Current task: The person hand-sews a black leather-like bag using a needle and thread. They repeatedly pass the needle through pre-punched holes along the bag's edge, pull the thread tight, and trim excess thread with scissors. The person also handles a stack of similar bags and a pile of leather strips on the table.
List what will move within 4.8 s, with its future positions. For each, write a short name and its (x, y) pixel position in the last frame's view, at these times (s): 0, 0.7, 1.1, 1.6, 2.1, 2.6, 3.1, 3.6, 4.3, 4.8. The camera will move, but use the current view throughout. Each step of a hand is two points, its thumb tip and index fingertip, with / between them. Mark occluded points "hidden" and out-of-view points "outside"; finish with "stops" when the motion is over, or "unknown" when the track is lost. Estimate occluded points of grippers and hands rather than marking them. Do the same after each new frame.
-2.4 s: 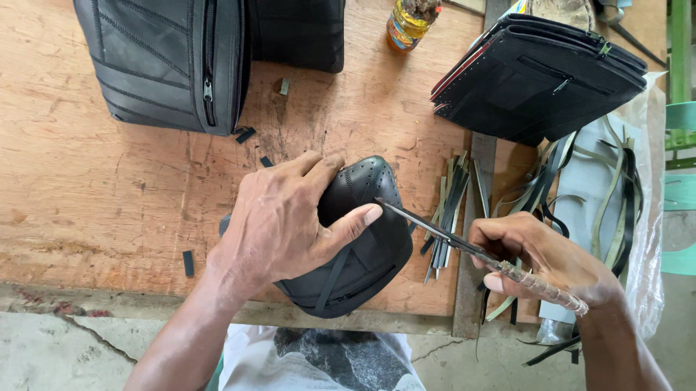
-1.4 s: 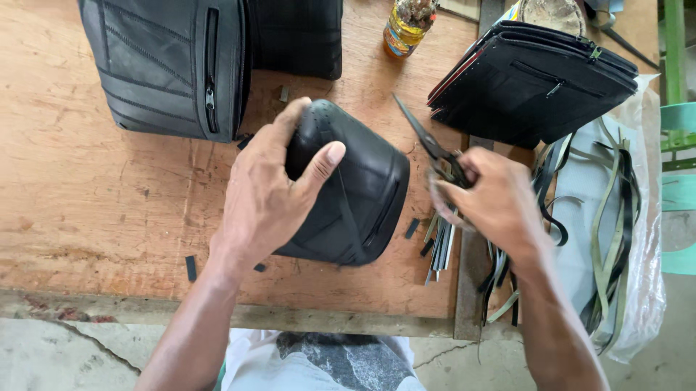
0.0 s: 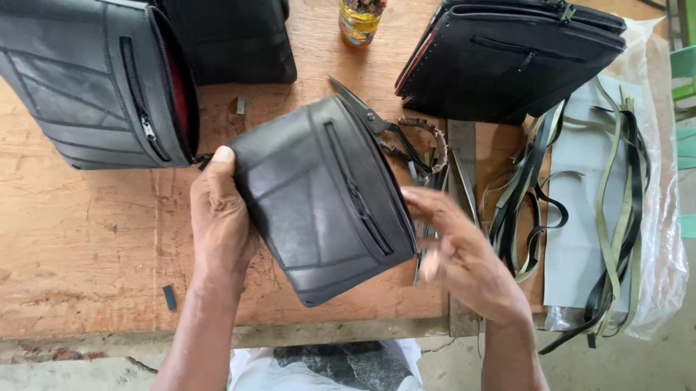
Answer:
black zip pouch with red lining and punched edge: (321, 198) (365, 149) (375, 161) stops
black leather strip with pale underside: hidden (608, 187) (608, 187) (608, 187) (587, 228) (558, 237) (599, 247) (597, 233) (577, 220) (570, 225)
left hand: (219, 155)/(255, 156) (420, 229)/(448, 192) (512, 240)/(550, 205) (529, 237)/(524, 183) (575, 254)/(574, 230) (571, 202)/(546, 169) (598, 259)/(631, 227) (566, 243)/(585, 226) (544, 239)/(541, 220) (551, 213)/(542, 225)
right hand: (412, 255)/(405, 200) (428, 214)/(437, 206) (541, 228)/(554, 220) (580, 270)/(595, 264) (568, 262)/(582, 251) (580, 265)/(586, 258) (593, 264)/(616, 247) (590, 245)/(608, 243) (551, 232)/(571, 215) (564, 232)/(578, 223)

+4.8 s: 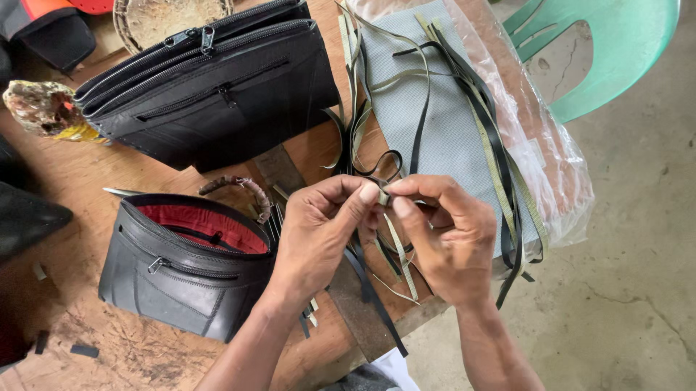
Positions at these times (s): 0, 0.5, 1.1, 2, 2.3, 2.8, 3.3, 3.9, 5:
black zip pouch with red lining and punched edge: (185, 265) (185, 265) (185, 265) (185, 265) (185, 265) (185, 265) (185, 265) (185, 265) (122, 307)
black leather strip with pale underside: (385, 195) (375, 161) (328, 168) (322, 92) (298, 91) (322, 110) (183, 314) (138, 320) (192, 319)
black leather strip with pale underside: hidden hidden hidden (488, 126) (523, 152) (436, 59) (421, 66) (365, 218) (365, 218)
left hand: (371, 188)/(382, 196) (250, 160)/(288, 164) (195, 200)/(248, 218) (229, 135)/(256, 149) (222, 132)/(252, 144) (276, 178)/(297, 180) (227, 340)/(234, 313) (80, 345)/(191, 267) (130, 376)/outside
right hand: (390, 201)/(398, 182) (513, 160)/(517, 146) (369, 190)/(391, 160) (565, 94)/(550, 70) (535, 133)/(544, 118) (408, 119)/(414, 69) (422, 77)/(428, 51) (213, 385)/(202, 314) (212, 298)/(191, 294)

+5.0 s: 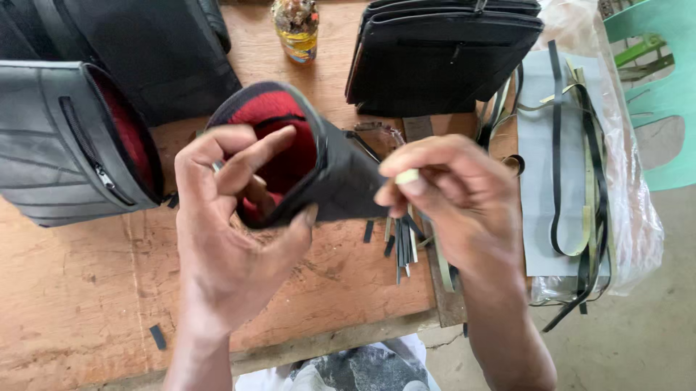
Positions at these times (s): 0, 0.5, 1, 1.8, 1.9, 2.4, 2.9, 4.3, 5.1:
black zip pouch with red lining and punched edge: (304, 161) (280, 185) (284, 185) (282, 201) (282, 201) (280, 205) (281, 205) stops
black leather strip with pale underside: (410, 182) (382, 171) (380, 160) (391, 306) (391, 304) (386, 304) (325, 228) (338, 211) (341, 200)
left hand: (301, 210)/(241, 136) (260, 239)/(156, 124) (286, 247)/(242, 165) (273, 239)/(260, 197) (273, 239)/(260, 197) (272, 245)/(262, 205) (273, 250)/(264, 207) (280, 255)/(258, 222) (283, 235)/(244, 215)
right hand: (413, 180)/(407, 168) (371, 166)/(374, 163) (365, 152)/(368, 145) (297, 238)/(315, 220) (297, 238)/(316, 220) (292, 245)/(313, 226) (301, 248)/(322, 226) (358, 203)/(364, 186) (353, 181)/(361, 168)

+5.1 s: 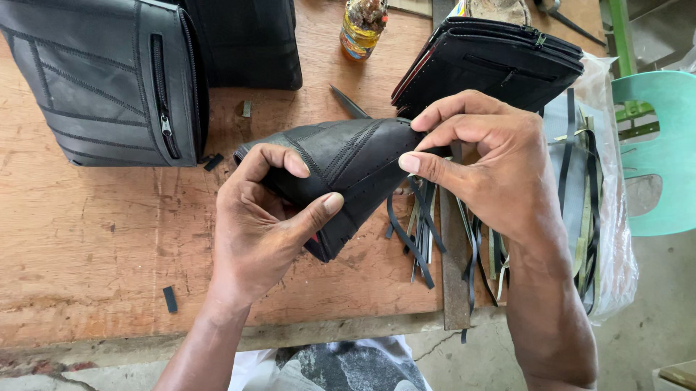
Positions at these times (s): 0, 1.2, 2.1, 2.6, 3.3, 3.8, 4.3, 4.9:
black zip pouch with red lining and punched edge: (335, 176) (327, 176) (342, 184) (340, 183) (327, 194) (301, 196) (308, 169) (307, 175)
black leather strip with pale underside: (397, 174) (399, 159) (387, 152) (385, 149) (373, 162) (330, 189) (314, 231) (309, 248)
left hand: (337, 198)/(304, 172) (339, 207)/(268, 112) (356, 177)/(342, 117) (351, 182)/(341, 121) (334, 210)/(334, 145) (320, 213)/(289, 150) (327, 256)/(299, 181) (320, 265)/(296, 199)
right hand: (406, 160)/(416, 149) (382, 166)/(399, 154) (405, 136)/(406, 126) (397, 130)/(400, 121) (378, 152)/(380, 151) (341, 183)/(337, 182) (300, 237)/(299, 224) (327, 245)/(353, 249)

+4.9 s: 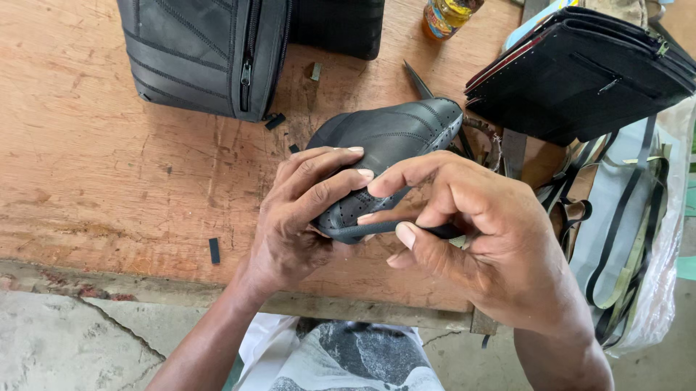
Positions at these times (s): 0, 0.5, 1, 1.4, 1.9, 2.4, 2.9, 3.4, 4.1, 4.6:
black zip pouch with red lining and punched edge: (378, 152) (372, 159) (357, 166) (348, 168) (348, 168) (358, 163) (363, 167) (362, 168) (347, 233) (347, 236)
black leather strip with pale underside: (375, 229) (352, 231) (343, 232) (342, 224) (341, 225) (359, 207) (381, 191) (379, 192) (391, 203) (395, 196)
left hand: (374, 247)/(363, 176) (326, 248)/(331, 172) (320, 246)/(328, 184) (311, 245)/(323, 182) (310, 245)/(321, 181) (344, 210)/(322, 194) (338, 213)/(323, 196) (337, 214)/(323, 200) (371, 220)/(366, 150) (368, 220)/(368, 156)
right hand: (408, 231)/(432, 240) (366, 229)/(398, 229) (358, 226)/(384, 222) (357, 212)/(377, 204) (357, 212)/(377, 202) (369, 206)/(400, 191) (409, 172)/(430, 160) (405, 170)/(427, 160) (407, 199)/(431, 182) (412, 176)/(433, 164)

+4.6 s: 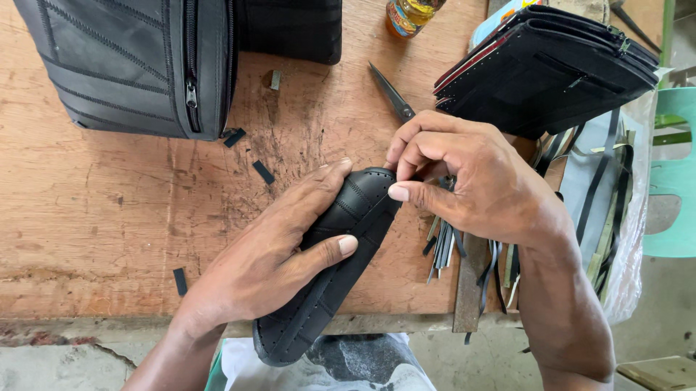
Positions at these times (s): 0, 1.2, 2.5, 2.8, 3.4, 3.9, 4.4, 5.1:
black zip pouch with red lining and punched edge: (328, 264) (323, 264) (329, 260) (329, 264) (334, 272) (361, 184) (355, 205) (373, 198)
black leather strip with pale underside: (375, 217) (372, 217) (388, 191) (387, 190) (405, 206) (363, 283) (378, 280) (391, 277)
left hand: (349, 246)/(344, 174) (356, 202)/(347, 158) (373, 210)/(376, 165) (372, 211)/(374, 167) (382, 249)/(405, 176) (387, 282)/(377, 225) (373, 277)/(375, 227) (374, 298)/(378, 224)
right hand: (391, 196)/(412, 182) (394, 186)/(415, 175) (409, 170)/(427, 164) (406, 168)/(422, 165) (417, 195)/(413, 188) (377, 302)/(397, 274) (417, 288)/(444, 291) (419, 266)/(448, 269)

